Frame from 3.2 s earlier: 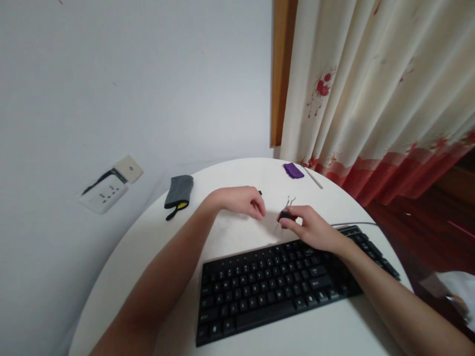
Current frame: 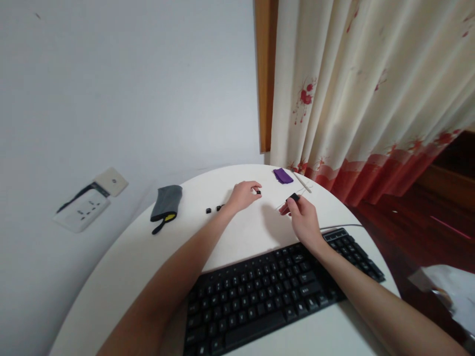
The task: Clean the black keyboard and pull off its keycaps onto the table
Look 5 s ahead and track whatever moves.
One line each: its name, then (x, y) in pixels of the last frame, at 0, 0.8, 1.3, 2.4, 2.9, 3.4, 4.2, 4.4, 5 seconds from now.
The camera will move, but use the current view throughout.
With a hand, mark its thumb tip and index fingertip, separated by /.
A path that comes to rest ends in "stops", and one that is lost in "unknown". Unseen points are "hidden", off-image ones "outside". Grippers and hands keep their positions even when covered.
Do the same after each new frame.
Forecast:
wire keycap puller with black handle: (294, 198) (292, 198) (292, 198) (292, 199) (279, 215) (280, 245) (281, 245) (279, 233) (294, 196)
left hand: (261, 195)/(262, 188) (259, 200)/(259, 190) (257, 200)/(258, 190) (234, 166)/(237, 167) (256, 241)/(262, 241) (267, 261)/(266, 257) (267, 265)/(267, 256) (267, 265)/(267, 255) (285, 226)/(285, 221)
right hand: (289, 197)/(286, 206) (287, 199)/(283, 209) (287, 200)/(282, 209) (287, 198)/(284, 209) (276, 221)/(276, 228) (280, 253)/(281, 255) (282, 251)/(279, 255) (277, 241)/(273, 249) (289, 197)/(288, 204)

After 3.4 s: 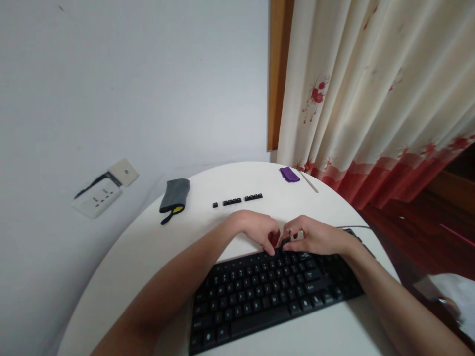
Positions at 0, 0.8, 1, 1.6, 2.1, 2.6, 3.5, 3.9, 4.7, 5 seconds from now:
wire keycap puller with black handle: (286, 241) (287, 242) (285, 230) (301, 194) (299, 197) (284, 210) (281, 219) (279, 228) stops
black keycap: hidden hidden hidden (288, 207) (285, 206) (267, 226) (262, 233) stops
left hand: (272, 257)/(271, 254) (271, 261)/(272, 253) (271, 261)/(271, 252) (291, 224)/(290, 219) (285, 212)/(285, 208) (267, 230)/(273, 224) (266, 240)/(261, 233) (267, 244)/(262, 237) (265, 237)/(266, 233) (262, 235)/(266, 233)
right hand: (286, 249)/(287, 252) (288, 247)/(284, 251) (283, 238)/(278, 245) (296, 195)/(294, 202) (293, 198)/(290, 203) (278, 211)/(273, 221) (271, 226)/(268, 225) (265, 241)/(265, 239) stops

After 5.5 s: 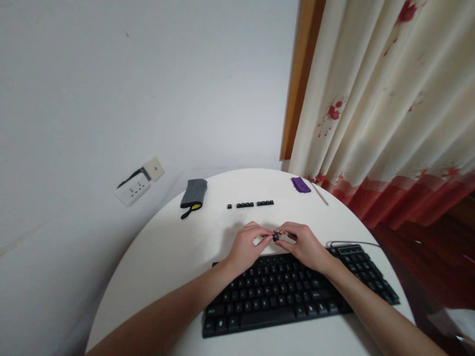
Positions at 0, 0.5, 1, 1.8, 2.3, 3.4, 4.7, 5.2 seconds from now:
wire keycap puller with black handle: (290, 235) (297, 225) (295, 195) (286, 198) (286, 198) (286, 198) (317, 233) (311, 238)
black keycap: (275, 237) (282, 226) (286, 200) (278, 202) stops
left hand: (272, 237)/(274, 238) (267, 231)/(270, 233) (229, 221)/(231, 224) (226, 222)/(228, 226) (228, 224)/(229, 229) (229, 226)/(230, 230) (244, 250)/(250, 251) (245, 252)/(250, 257)
right hand: (276, 242)/(273, 238) (281, 230)/(282, 229) (286, 201)/(286, 199) (279, 206)/(280, 203) (280, 206)/(279, 203) (280, 206)/(280, 203) (303, 234)/(301, 241) (302, 243)/(301, 250)

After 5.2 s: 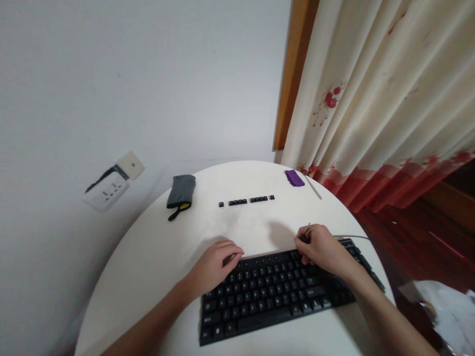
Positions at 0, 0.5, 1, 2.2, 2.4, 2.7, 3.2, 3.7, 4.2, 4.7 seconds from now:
wire keycap puller with black handle: (306, 237) (303, 235) (287, 243) (264, 268) (269, 271) (279, 251) (287, 196) (286, 195) stops
black keycap: hidden hidden (266, 251) (247, 263) (251, 268) (259, 247) (281, 197) (278, 197) stops
left hand: (240, 255)/(245, 259) (240, 255)/(245, 259) (242, 259)/(247, 248) (246, 268)/(247, 261) (248, 273)/(246, 265) (235, 252)/(243, 259) (220, 238)/(227, 252) (224, 242)/(230, 255) stops
right hand: (297, 242)/(297, 250) (292, 237)/(296, 248) (277, 235)/(277, 249) (255, 271)/(247, 265) (251, 277)/(249, 271) (263, 251)/(258, 247) (282, 200)/(281, 199) stops

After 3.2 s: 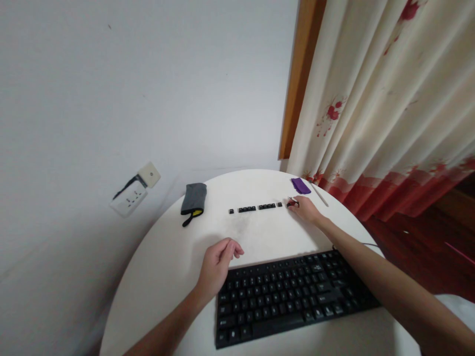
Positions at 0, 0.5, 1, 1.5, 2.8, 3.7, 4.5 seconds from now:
wire keycap puller with black handle: (295, 203) (293, 202) (291, 202) (291, 201) (325, 208) (327, 247) (320, 249)
left hand: (234, 242)/(240, 255) (238, 245)/(243, 258) (240, 247)/(244, 261) (241, 246)/(245, 260) (245, 254)/(247, 266) (248, 256)/(250, 268) (249, 256)/(250, 268)
right hand: (290, 207)/(289, 206) (288, 208)/(289, 206) (287, 207)/(288, 206) (287, 207)/(287, 206) (327, 196)/(314, 203) (314, 243)/(312, 255) (311, 247)/(314, 261)

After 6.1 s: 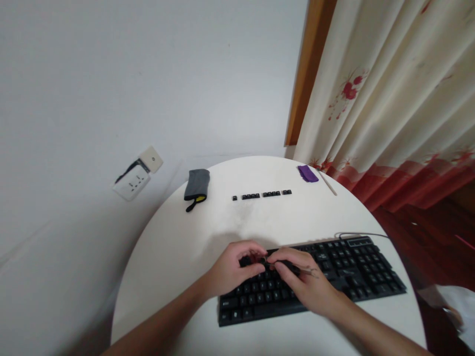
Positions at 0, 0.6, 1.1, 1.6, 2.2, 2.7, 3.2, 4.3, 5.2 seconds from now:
wire keycap puller with black handle: (291, 265) (298, 255) (286, 267) (289, 275) (305, 190) (303, 190) (301, 189) (302, 188) (343, 230)
black keycap: (263, 261) (264, 254) (268, 263) (269, 268) (298, 192) (296, 191) stops
left hand: (264, 268)/(266, 258) (263, 259)/(263, 252) (266, 268)/(268, 260) (270, 276)/(269, 267) (250, 247)/(254, 258) stops
right hand: (277, 265)/(268, 265) (289, 249)/(280, 255) (279, 269)/(269, 264) (271, 279)/(266, 270) (300, 193)/(298, 192) (298, 195)/(299, 194) (296, 194)/(297, 194) (297, 191)/(298, 192) (330, 222)/(329, 234)

